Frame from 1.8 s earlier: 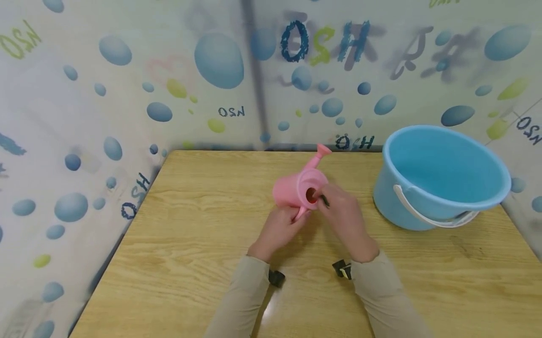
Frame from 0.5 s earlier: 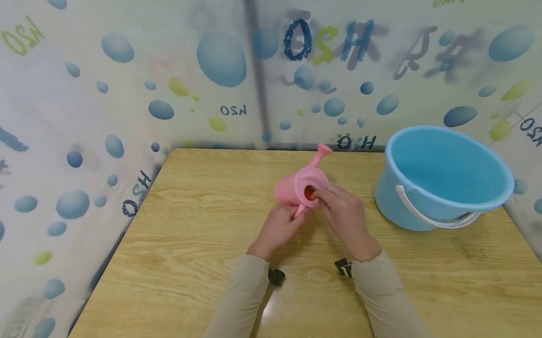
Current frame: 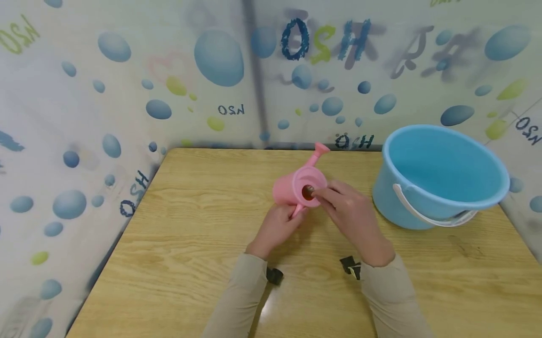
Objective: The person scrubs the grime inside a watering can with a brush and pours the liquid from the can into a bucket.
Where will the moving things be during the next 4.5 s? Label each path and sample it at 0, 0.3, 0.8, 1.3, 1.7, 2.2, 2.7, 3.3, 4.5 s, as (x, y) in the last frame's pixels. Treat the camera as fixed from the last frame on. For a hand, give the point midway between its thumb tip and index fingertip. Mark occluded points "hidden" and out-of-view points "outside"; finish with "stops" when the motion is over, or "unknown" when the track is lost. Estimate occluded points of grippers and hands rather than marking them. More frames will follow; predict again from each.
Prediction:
right hand: (311, 199) (314, 191) (306, 196) (301, 198) (300, 195) (304, 192) (303, 196) (306, 195) (305, 202)

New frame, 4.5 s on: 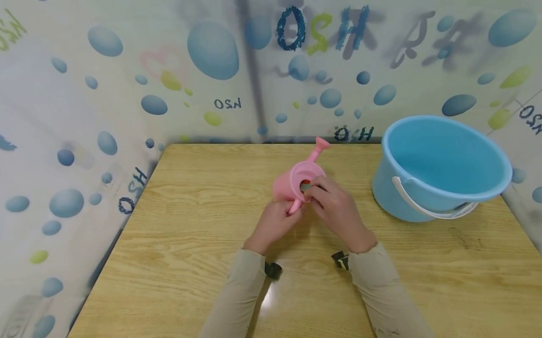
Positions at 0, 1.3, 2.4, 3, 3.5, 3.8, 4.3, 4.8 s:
green scrub brush: (310, 188) (316, 188) (322, 183) (325, 179) (328, 179) (329, 178) (326, 181) (325, 183)
right hand: (302, 198) (305, 195) (317, 180) (325, 173) (331, 174) (331, 174) (328, 177) (326, 179)

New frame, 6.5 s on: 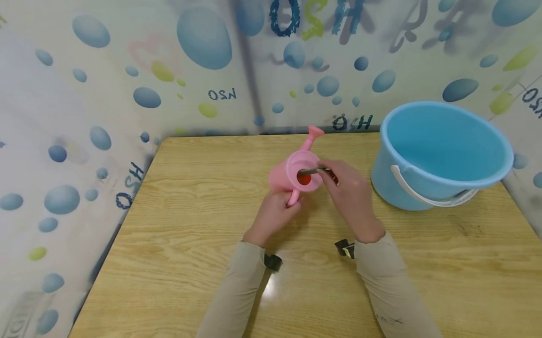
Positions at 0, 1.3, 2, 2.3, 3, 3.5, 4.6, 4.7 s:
right hand: (314, 169) (299, 179) (308, 180) (308, 176) stops

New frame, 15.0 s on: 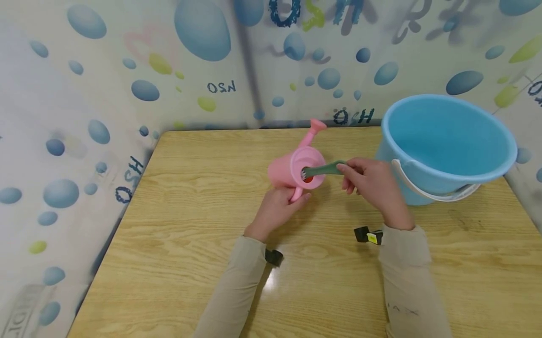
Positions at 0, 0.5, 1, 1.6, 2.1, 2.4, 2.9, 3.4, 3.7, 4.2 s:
green scrub brush: (325, 170) (318, 172) (322, 171) (322, 174) (314, 177) (317, 174) (320, 172) (315, 173) (311, 177) (317, 174)
right hand: (335, 174) (323, 177) (336, 175) (331, 180) (315, 183) (322, 180) (333, 177) (321, 178) (314, 183) (325, 180)

